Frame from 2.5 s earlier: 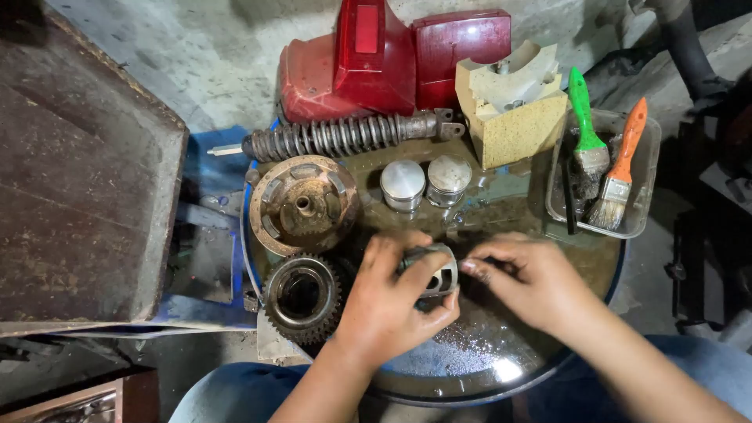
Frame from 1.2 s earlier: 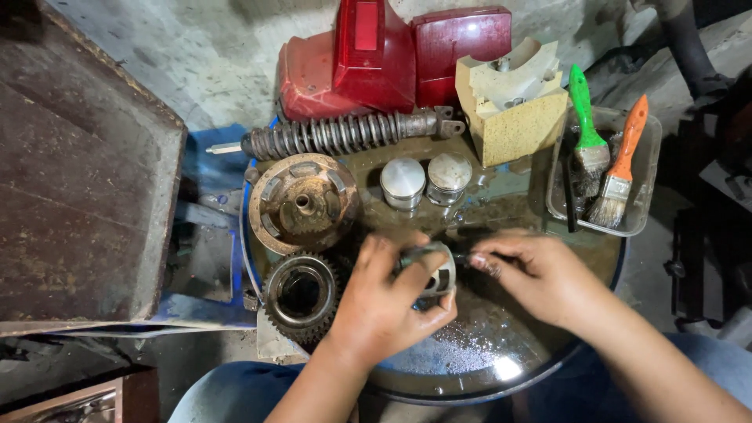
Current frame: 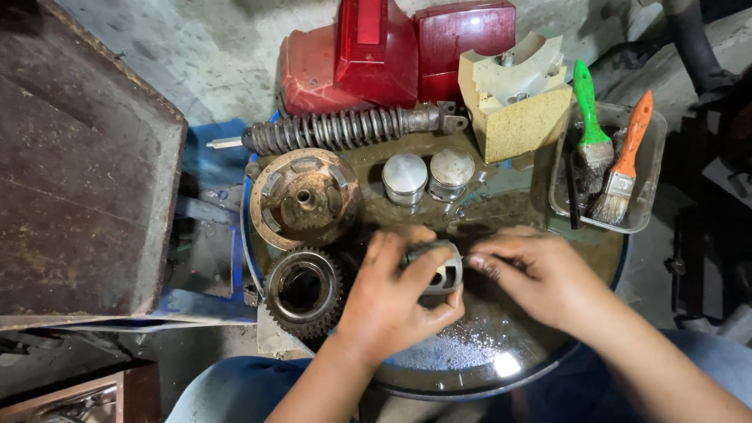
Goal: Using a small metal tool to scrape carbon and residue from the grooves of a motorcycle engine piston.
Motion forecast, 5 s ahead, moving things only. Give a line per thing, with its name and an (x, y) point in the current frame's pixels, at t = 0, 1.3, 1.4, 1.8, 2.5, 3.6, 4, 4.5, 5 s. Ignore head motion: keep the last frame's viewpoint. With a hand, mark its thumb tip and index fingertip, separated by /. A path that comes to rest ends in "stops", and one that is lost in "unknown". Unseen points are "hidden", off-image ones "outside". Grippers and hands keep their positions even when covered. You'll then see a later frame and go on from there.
dirty metal engine piston: (436, 268) (431, 267) (423, 262) (429, 266) (430, 269) (437, 271) (447, 279) (441, 276) (436, 272)
left hand: (453, 284)/(446, 251) (453, 280)/(442, 251) (440, 275)/(430, 247) (449, 282)/(438, 252) (448, 283)/(436, 251) (454, 286)/(450, 258) (464, 294)/(459, 264) (461, 293)/(455, 262) (456, 289)/(448, 258)

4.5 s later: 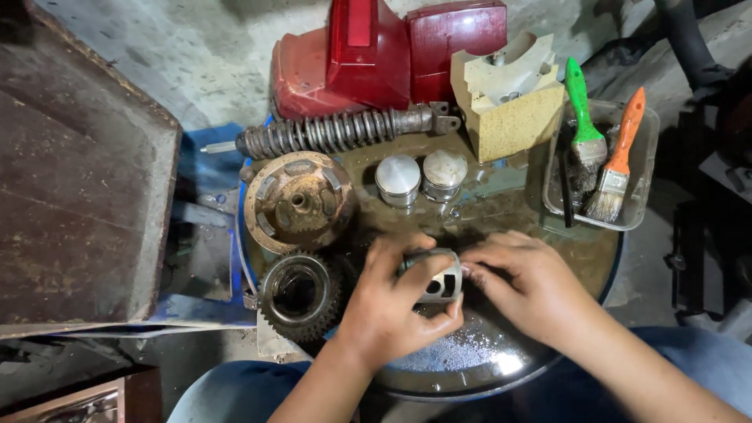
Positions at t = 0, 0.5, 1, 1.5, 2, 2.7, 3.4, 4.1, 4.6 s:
dirty metal engine piston: (435, 276) (429, 272) (428, 269) (429, 269) (426, 270) (431, 271) (434, 273) (424, 265) (427, 270)
small thin metal scraping tool: (472, 264) (465, 260) (466, 254) (468, 252) (469, 253) (469, 256) (471, 260) (466, 248) (465, 259)
left hand: (455, 292)/(448, 261) (450, 289)/(441, 258) (446, 283)/(438, 255) (445, 284)/(441, 255) (445, 287)/(436, 257) (450, 287)/(442, 256) (454, 289)/(446, 257) (441, 279)/(435, 250) (447, 284)/(439, 254)
right hand: (464, 272)/(459, 263) (464, 271)/(457, 264) (468, 264)/(462, 256) (479, 261)/(474, 251) (483, 265)/(478, 252) (473, 268)/(464, 257) (469, 272)/(462, 265) (482, 258)/(474, 250) (470, 269)/(463, 261)

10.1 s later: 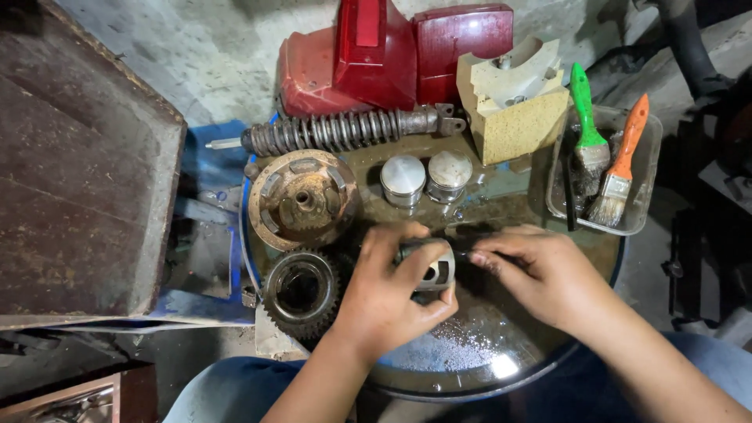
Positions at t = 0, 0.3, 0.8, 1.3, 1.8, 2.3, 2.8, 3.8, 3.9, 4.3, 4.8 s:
dirty metal engine piston: (429, 266) (439, 274) (432, 268) (423, 263) (424, 262) (427, 265) (421, 258) (422, 261) (411, 253) (415, 257) (427, 260)
small thin metal scraping tool: (468, 254) (474, 265) (469, 257) (469, 251) (468, 252) (475, 245) (470, 239) (470, 240) (468, 236) (470, 238) (472, 247)
left hand: (444, 280)/(441, 249) (456, 292)/(452, 257) (450, 282)/(445, 248) (439, 275)/(435, 244) (439, 277)/(436, 245) (456, 281)/(436, 247) (452, 266)/(430, 244) (456, 272)/(431, 241) (440, 259)/(411, 232) (445, 265)/(418, 232) (453, 274)/(431, 239)
right hand: (475, 264)/(470, 256) (469, 276)/(460, 266) (477, 269)/(468, 261) (489, 263)/(478, 252) (485, 261)/(477, 253) (482, 265)/(485, 252) (487, 263)/(486, 257) (484, 262)/(483, 254) (494, 248)/(502, 245) (488, 255)/(491, 240) (487, 262)/(488, 246)

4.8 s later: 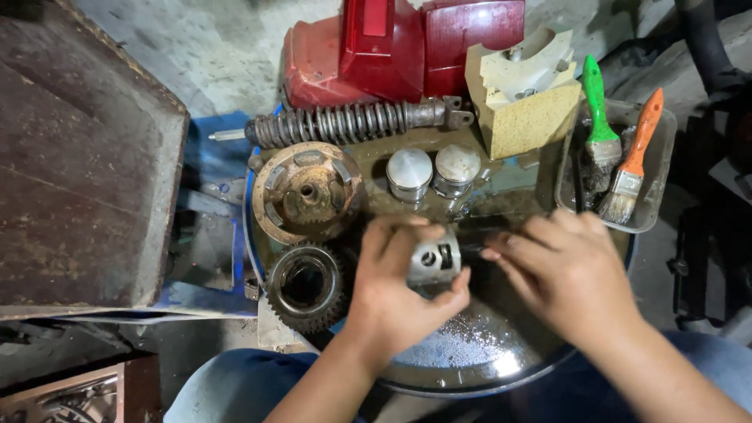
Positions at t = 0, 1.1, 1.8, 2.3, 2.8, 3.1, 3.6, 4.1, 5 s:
dirty metal engine piston: (432, 256) (437, 259) (449, 271) (447, 266) (439, 265) (444, 267) (449, 272) (445, 265) (439, 263)
small thin metal scraping tool: (478, 243) (475, 246) (484, 261) (482, 259) (479, 258) (477, 258) hidden hidden (472, 255)
left hand: (459, 271)/(438, 235) (459, 277)/(446, 246) (469, 285)/(466, 259) (465, 282)/(461, 253) (458, 281)/(452, 248) (463, 284)/(455, 250) (466, 284)/(463, 255) (461, 279)/(458, 250) (456, 280)/(452, 248)
right hand: (493, 259)/(495, 242) (485, 259)/(482, 250) (480, 269)/(480, 262) (476, 266)/(476, 262) stops

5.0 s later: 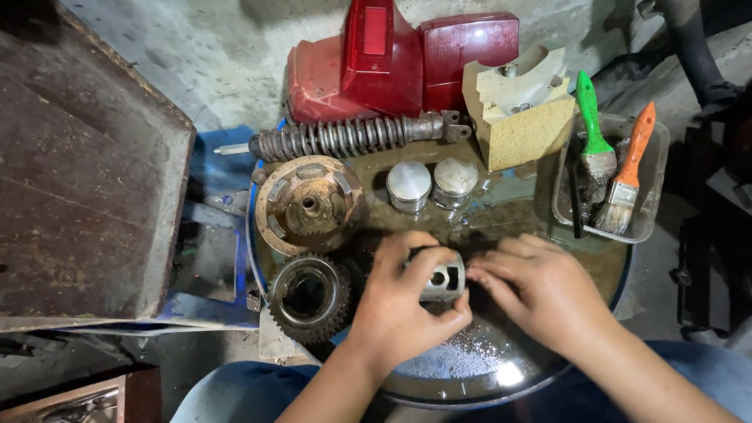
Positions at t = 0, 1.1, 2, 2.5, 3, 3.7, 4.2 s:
dirty metal engine piston: (438, 275) (434, 273) (430, 269) (439, 274) (403, 252) (429, 262) (436, 281)
small thin metal scraping tool: (471, 267) (469, 267) (468, 265) (469, 249) (470, 234) (517, 217) (545, 230)
left hand: (456, 292)/(450, 259) (452, 293)/(446, 256) (451, 289)/(442, 253) (458, 292)/(453, 257) (430, 260)/(409, 231) (420, 258)/(418, 234) (394, 234)/(429, 247)
right hand: (472, 281)/(471, 271) (479, 279)/(478, 264) (479, 278)/(477, 262) (472, 281)/(470, 267) (501, 259)/(500, 239) (558, 230)/(551, 215) (583, 249)/(581, 226)

